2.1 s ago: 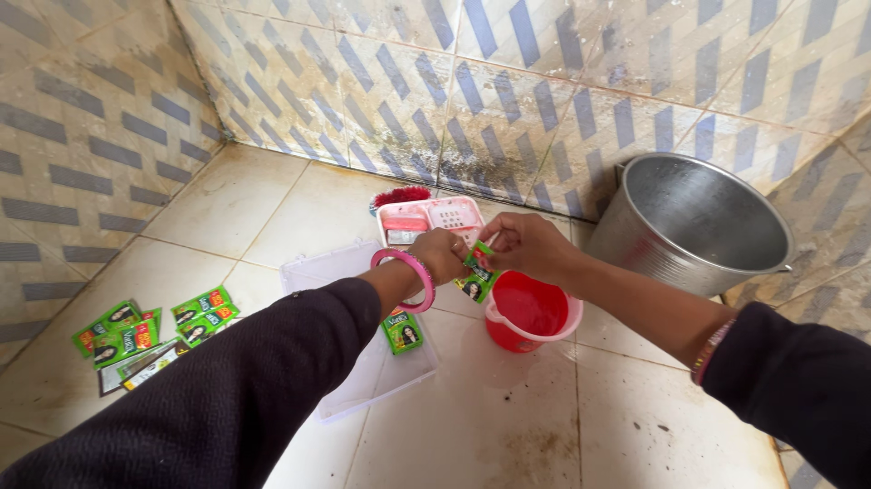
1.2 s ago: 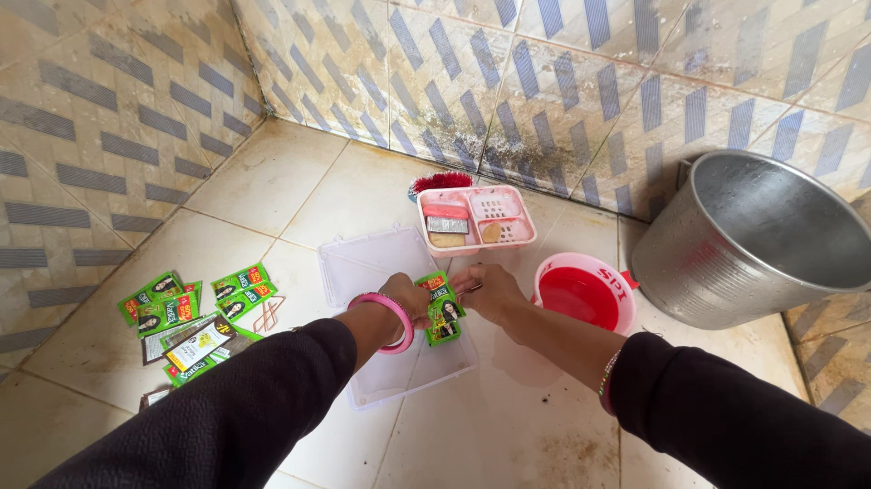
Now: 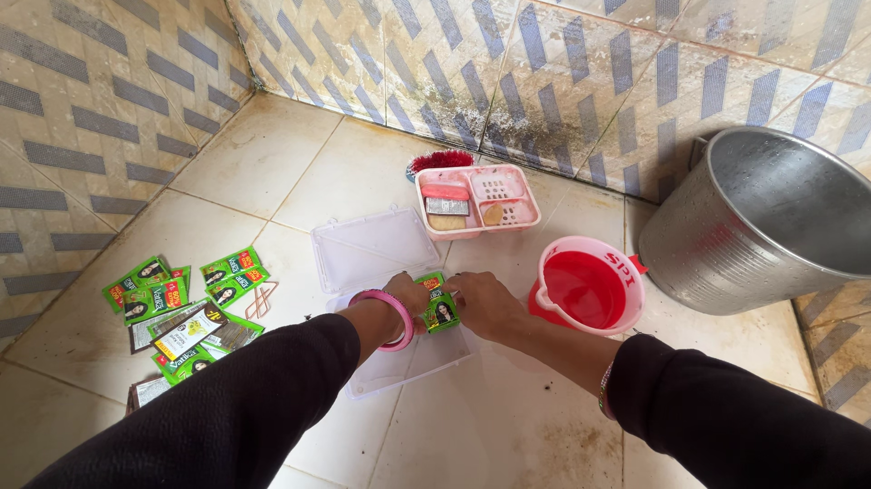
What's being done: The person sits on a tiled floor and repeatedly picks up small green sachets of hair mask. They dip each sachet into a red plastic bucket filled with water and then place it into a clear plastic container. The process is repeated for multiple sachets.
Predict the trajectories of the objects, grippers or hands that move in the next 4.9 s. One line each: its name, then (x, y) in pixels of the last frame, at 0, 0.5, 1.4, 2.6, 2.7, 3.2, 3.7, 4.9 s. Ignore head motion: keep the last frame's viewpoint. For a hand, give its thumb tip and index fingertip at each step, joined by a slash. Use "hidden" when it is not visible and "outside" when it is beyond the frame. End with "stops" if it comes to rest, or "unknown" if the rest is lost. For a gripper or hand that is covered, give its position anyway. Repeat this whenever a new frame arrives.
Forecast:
left hand: (420, 296)/(416, 294) (422, 295)/(419, 296) (423, 306)/(431, 302) (309, 299)/(315, 296) (272, 303)/(278, 304) (224, 335)/(226, 330) (239, 338)/(243, 332) (243, 327)/(254, 319)
right hand: (458, 304)/(443, 290) (457, 312)/(439, 295) (458, 326)/(434, 304) (347, 322)/(331, 290) (318, 331)/(303, 301) (253, 376)/(232, 352) (257, 405)/(240, 362) (251, 379)/(250, 343)

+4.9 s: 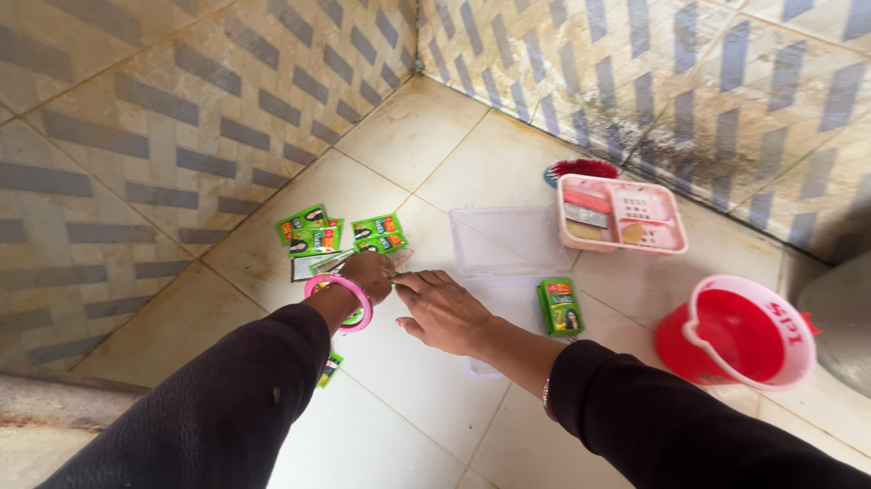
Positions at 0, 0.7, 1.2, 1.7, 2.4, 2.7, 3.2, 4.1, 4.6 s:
green hair mask sachet: (392, 281) (506, 263) (644, 259) (764, 303) (737, 316) (713, 325) (721, 316) (717, 324) (722, 323)
left hand: (384, 279)/(391, 274) (487, 272)/(478, 264) (618, 259)/(595, 255) (717, 302)/(710, 293) (686, 332)/(696, 304) (689, 319)/(702, 303) (708, 317)/(718, 310) (698, 314)/(705, 310) (702, 315)/(713, 317)
right hand: (401, 325)/(403, 294) (533, 267)/(528, 254) (665, 260)/(664, 251) (782, 305)/(783, 284) (759, 316)/(744, 294) (712, 320)/(698, 305) (699, 325)/(700, 313) (717, 325)/(696, 311) (717, 319)/(702, 301)

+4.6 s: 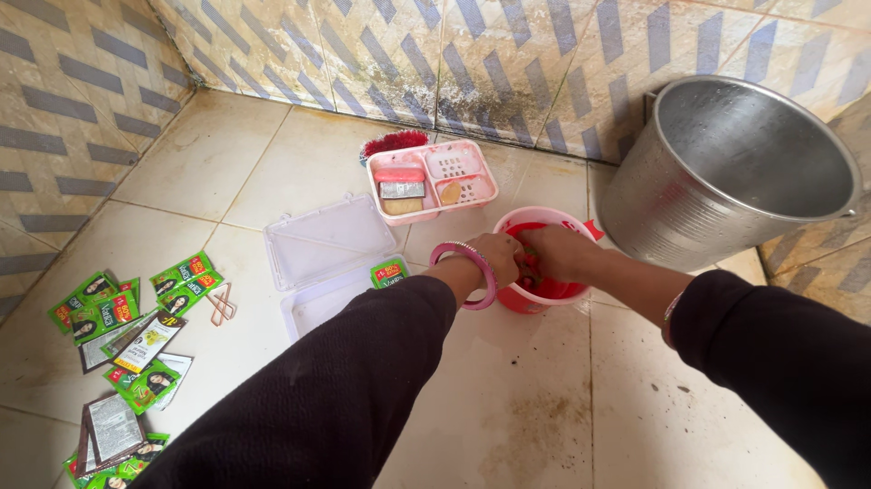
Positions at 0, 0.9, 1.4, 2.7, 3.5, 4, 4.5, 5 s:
green hair mask sachet: (527, 270) (548, 232) (560, 225) (597, 234) (537, 239) (505, 199) (442, 181) (411, 234)
left hand: (509, 268)/(524, 265) (499, 273)/(509, 265) (499, 279)/(507, 272) (471, 268)/(486, 263) (478, 259)/(486, 240) (466, 191)/(467, 194) (406, 172)/(406, 173) (374, 230)/(380, 226)
right hand: (531, 265)/(518, 251) (564, 229)/(551, 220) (575, 221)/(563, 209) (599, 236)/(595, 211) (558, 236)/(547, 225) (540, 208)/(532, 193) (537, 226)/(537, 208) (479, 235)/(467, 198)

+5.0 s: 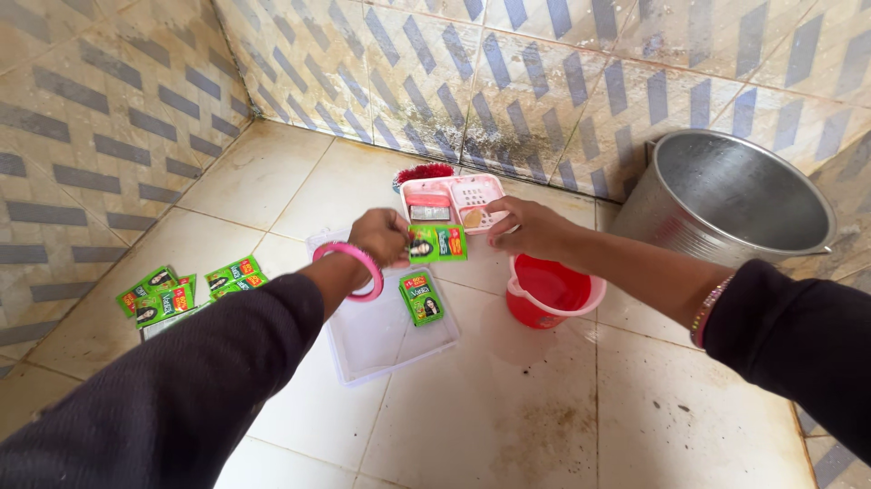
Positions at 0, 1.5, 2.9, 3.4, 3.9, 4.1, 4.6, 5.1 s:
green hair mask sachet: (437, 244) (409, 342) (420, 347) stops
green hair mask sachet: (195, 367) (195, 367) (195, 367) (195, 367) (195, 367) (195, 367) (174, 355) (324, 196)
left hand: (405, 240)/(410, 237) (380, 364)/(383, 345) (391, 319)/(398, 315) (226, 261)/(234, 282) (194, 352)/(198, 346) (200, 343)/(201, 349) (174, 330)/(184, 339) (243, 204)/(279, 218)
right hand: (496, 246)/(486, 216) (449, 324)/(430, 319) (432, 325)/(420, 319) (310, 281)/(317, 277) (220, 369)/(196, 364) (224, 390)/(191, 386) (197, 367)/(167, 355) (325, 177)/(325, 169)

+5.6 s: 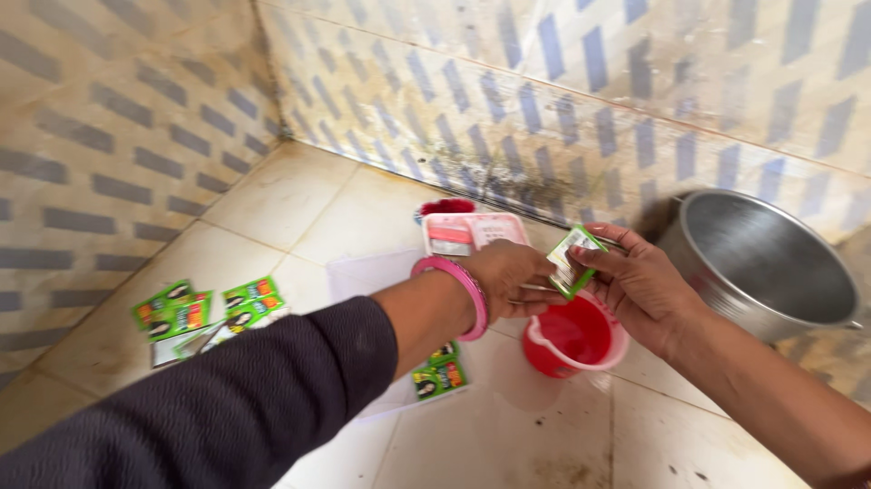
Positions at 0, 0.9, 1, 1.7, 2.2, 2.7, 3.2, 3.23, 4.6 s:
green hair mask sachet: (574, 261) (577, 324) (576, 327) (574, 320) (572, 315) (582, 293) (603, 299) (598, 293) (597, 295)
left hand: (556, 266)/(564, 272) (583, 299)/(572, 304) (582, 303)/(574, 309) (573, 346)/(565, 337) (565, 331)/(557, 313) (577, 295)/(559, 295) (595, 291)/(598, 255) (592, 291)/(591, 256) (582, 281)/(579, 282)
right hand: (584, 249)/(586, 230) (586, 300)/(573, 287) (584, 303)/(567, 284) (557, 328)/(549, 321) (571, 308)/(560, 302) (591, 280)/(581, 271) (601, 293)/(600, 284) stops

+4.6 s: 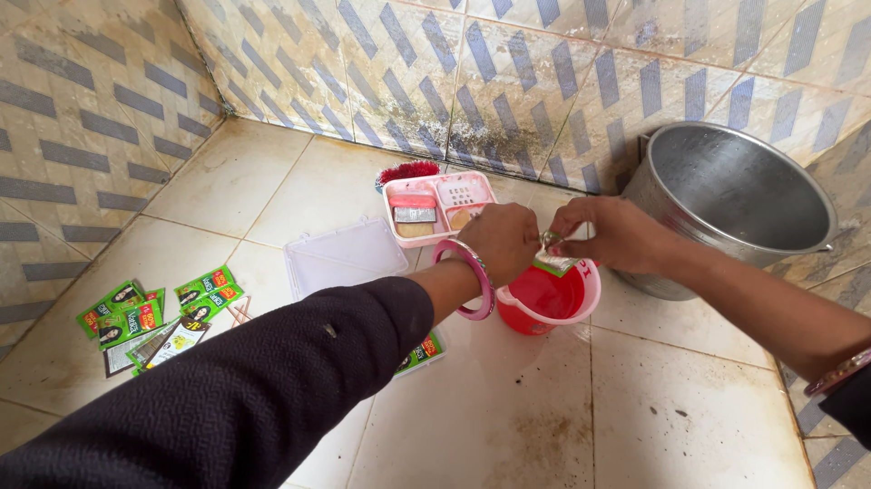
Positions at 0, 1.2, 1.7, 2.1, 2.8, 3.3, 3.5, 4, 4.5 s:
green hair mask sachet: (553, 257) hidden (548, 261) (529, 267) (450, 322) (443, 366) (407, 331) (449, 289) (454, 340)
left hand: (534, 244)/(531, 246) (495, 321)/(508, 301) (505, 276)/(513, 266) (512, 283)/(503, 278) (446, 304)/(453, 310) (429, 384)/(437, 371) (391, 306)/(413, 316) (384, 298)/(408, 294) (379, 313)/(401, 306)
right hand: (556, 253)/(554, 241) (531, 299)/(528, 293) (545, 252)/(527, 241) (529, 266)/(513, 230) (452, 300)/(448, 290) (401, 405)/(364, 323) (439, 362)/(431, 326) (469, 290)/(455, 297) (471, 348)/(474, 346)

